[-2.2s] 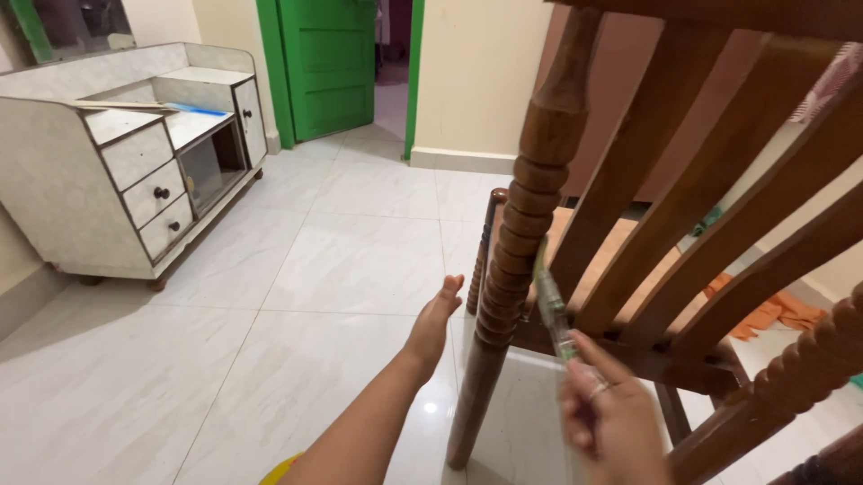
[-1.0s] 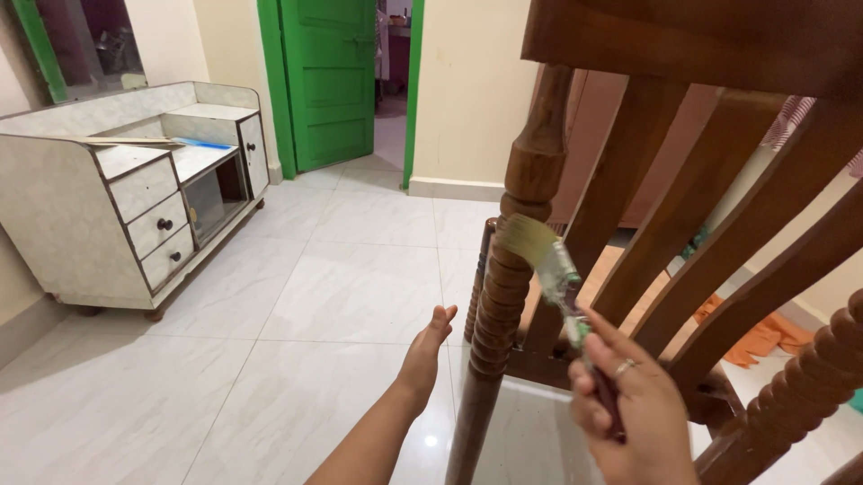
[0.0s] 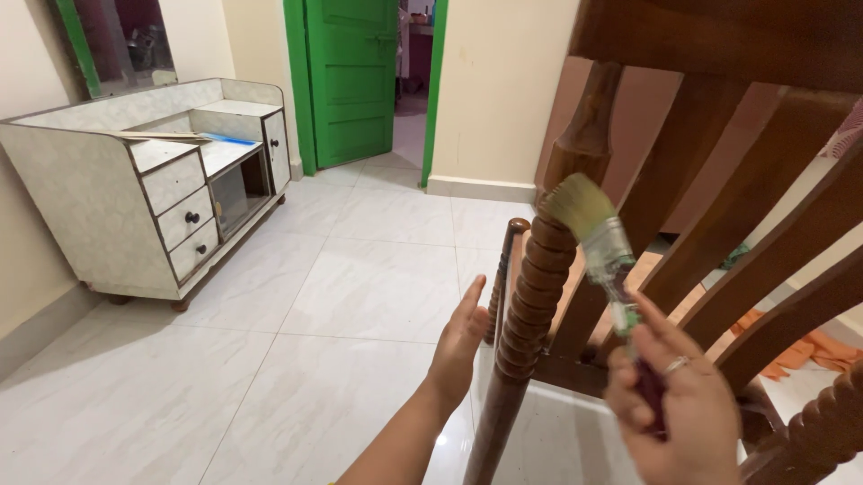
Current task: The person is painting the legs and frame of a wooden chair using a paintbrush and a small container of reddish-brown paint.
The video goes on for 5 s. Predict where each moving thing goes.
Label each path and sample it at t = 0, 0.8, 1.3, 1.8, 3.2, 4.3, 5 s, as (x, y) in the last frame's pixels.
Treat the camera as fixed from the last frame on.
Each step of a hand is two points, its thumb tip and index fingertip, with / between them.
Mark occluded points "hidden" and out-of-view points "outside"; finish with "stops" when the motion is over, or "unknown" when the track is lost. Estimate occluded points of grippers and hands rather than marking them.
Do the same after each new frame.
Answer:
paintbrush with maroon handle: (619, 290) (745, 293) (728, 296) outside (662, 381) (606, 396) (609, 396)
left hand: (480, 306)/(481, 278) (526, 328)/(497, 257) (539, 343)/(507, 253) (533, 318)/(504, 248) (541, 327)/(520, 275) (527, 326)/(508, 278) (528, 328)/(511, 281)
right hand: (639, 334)/(628, 297) (752, 332)/(759, 303) (746, 344)/(734, 307) outside (696, 433)/(687, 401) (618, 431)/(614, 412) (620, 412)/(613, 400)

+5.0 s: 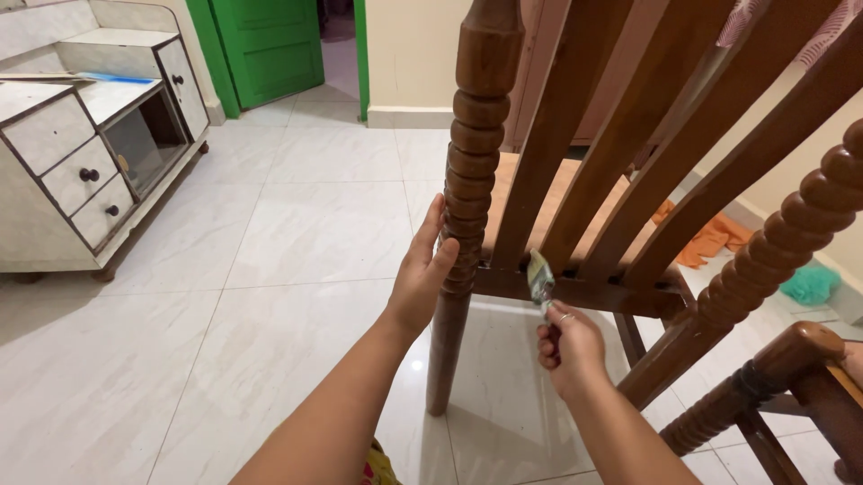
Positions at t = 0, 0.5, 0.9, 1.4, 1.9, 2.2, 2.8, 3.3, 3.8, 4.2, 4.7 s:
paintbrush with maroon handle: (545, 296) (586, 212) (543, 289) (636, 183) (688, 218) (619, 264) (604, 313) (690, 293) (647, 298) (734, 238) outside
left hand: (455, 239)/(440, 196) (455, 238)/(443, 196) (454, 236)/(443, 196) (459, 238)/(446, 192) (507, 269)/(484, 205) (505, 267)/(485, 204) (502, 264)/(482, 203) (504, 266)/(485, 205) (502, 265)/(482, 204) (498, 267)/(478, 204) (486, 247)/(446, 188)
right hand: (554, 308)/(549, 300) (592, 247)/(591, 230) (555, 299)/(546, 289) (656, 225)/(642, 193) (705, 257)/(699, 226) (639, 283)/(633, 268) (619, 325)/(616, 322) (704, 299)/(697, 295) (663, 304)/(664, 310) (746, 267)/(739, 247) outside/(862, 275)

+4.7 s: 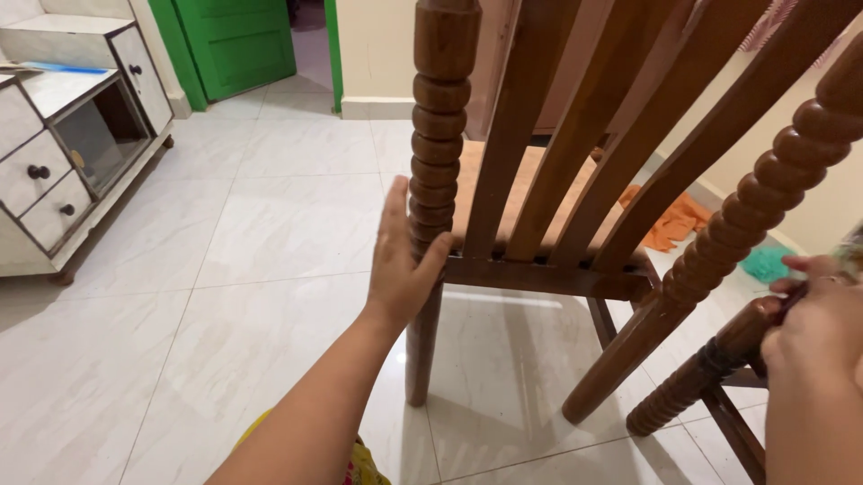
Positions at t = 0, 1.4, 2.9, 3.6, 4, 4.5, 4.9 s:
paintbrush with maroon handle: (829, 273) (764, 245) (746, 276) (696, 198) (680, 196) (702, 212) (500, 220)
wooden chair with tan cushion: (546, 209) (549, 215) (553, 222) (550, 219) (545, 221) (560, 230) (545, 218)
left hand: (446, 238)/(404, 179) (447, 258)/(433, 216) (426, 236)/(437, 235) (419, 243)/(417, 261) (435, 244)/(440, 259) (436, 243)/(439, 254) (436, 240)/(442, 252)
right hand: (818, 260)/(801, 254) (715, 239)/(723, 247) (731, 289)/(741, 245) (639, 204)/(665, 210) (625, 189)/(654, 189) (658, 192)/(655, 184) (457, 250)/(537, 185)

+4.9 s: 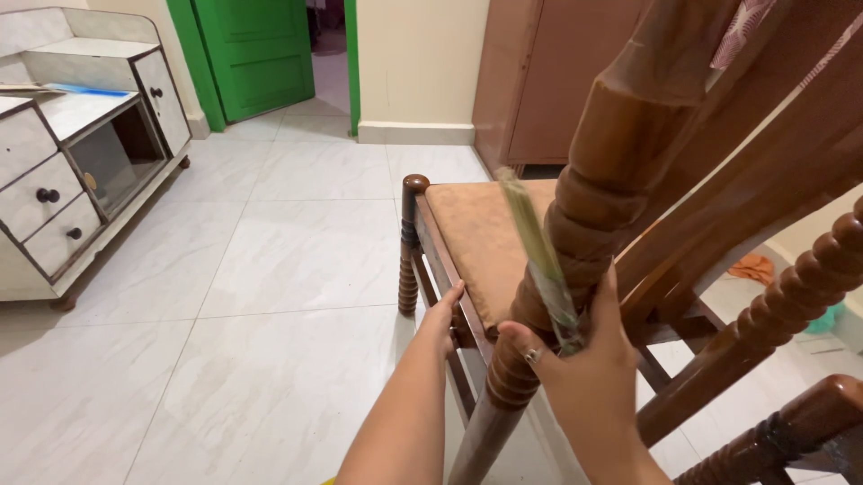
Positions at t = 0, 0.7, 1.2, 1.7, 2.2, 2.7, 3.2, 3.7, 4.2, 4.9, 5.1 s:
paintbrush with maroon handle: (553, 290) (575, 289) (756, 330) (815, 386) (727, 391) (742, 382) (841, 377) outside outside outside outside
wooden chair with tan cushion: (593, 276) (595, 275) (629, 282) (656, 296) (658, 303) (655, 302) (652, 304) (656, 308) (683, 311) (674, 287) (679, 287)
left hand: (461, 282)/(465, 293) (471, 288)/(472, 305) (523, 307)/(520, 319) (500, 294)/(489, 315) (498, 280)/(501, 299) (495, 285)/(503, 305) (503, 301)/(512, 318) (518, 321)/(521, 336) (566, 369)/(555, 379) (558, 404)/(582, 338) (546, 411)/(575, 349)
right hand: (501, 323)/(598, 250) (538, 317)/(609, 265) (672, 352)/(714, 306) (732, 385)/(810, 344) (717, 404)/outside (728, 392)/outside (782, 383)/outside (830, 373)/outside outside (859, 303)/outside (862, 303)/outside

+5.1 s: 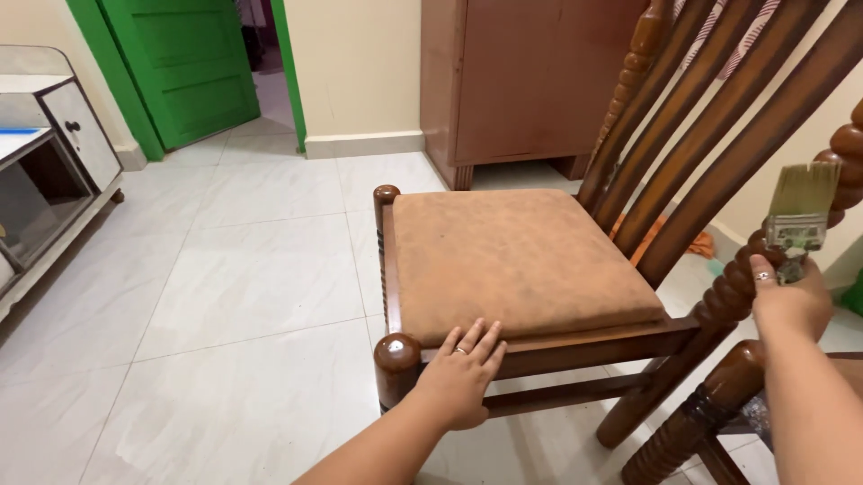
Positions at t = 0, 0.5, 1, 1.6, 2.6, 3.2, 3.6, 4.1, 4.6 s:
paintbrush with maroon handle: (797, 229) (691, 291) (757, 336) (728, 347) (674, 360) (692, 354) (520, 373) (593, 352) (531, 368)
wooden chair with tan cushion: (580, 269) (564, 277) stops
left hand: (477, 407)/(499, 342) (498, 397)/(516, 337) (498, 403)/(502, 331) (471, 406)/(477, 335) (474, 412)/(477, 337) (471, 412)/(475, 329) (461, 409)/(467, 322) (415, 406)/(423, 315) (412, 405)/(415, 316)
right hand: (748, 262)/(784, 262) (702, 339)/(701, 319) (795, 374)/(803, 354) (774, 374)/(773, 356) (717, 389)/(698, 362) (736, 387)/(725, 361) (542, 413)/(536, 401) (635, 385)/(629, 360) (548, 395)/(550, 376)

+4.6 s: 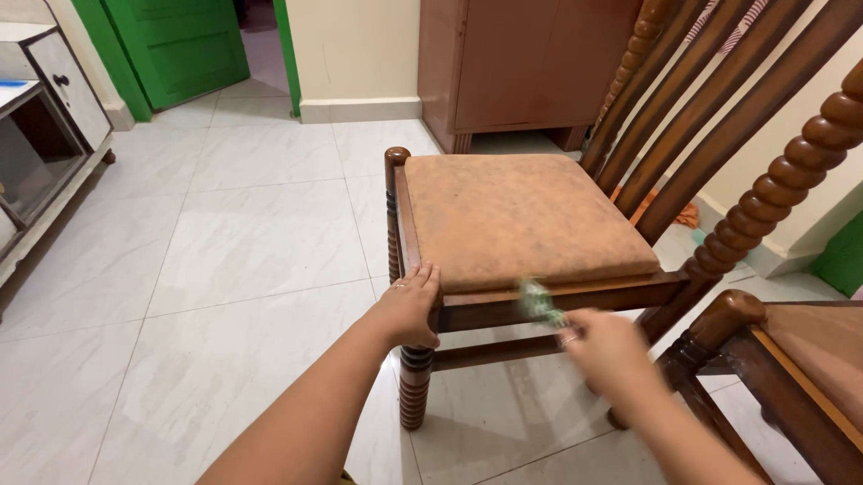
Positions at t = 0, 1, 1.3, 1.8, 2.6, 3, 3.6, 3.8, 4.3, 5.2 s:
paintbrush with maroon handle: (546, 310) (518, 323) (510, 323) (701, 297) (705, 291) (711, 292) outside outside outside outside
left hand: (432, 345)/(435, 265) (434, 348)/(436, 267) (432, 347)/(437, 267) (436, 347)/(440, 271) (438, 350)/(442, 274) (470, 343)/(471, 267) (819, 356)/(826, 257) outside outside outside
right hand: (562, 332)/(563, 317) (536, 348)/(536, 337) (537, 342)/(537, 325) (732, 315)/(737, 310) (743, 307)/(744, 298) (742, 309)/(738, 304) outside outside outside outside

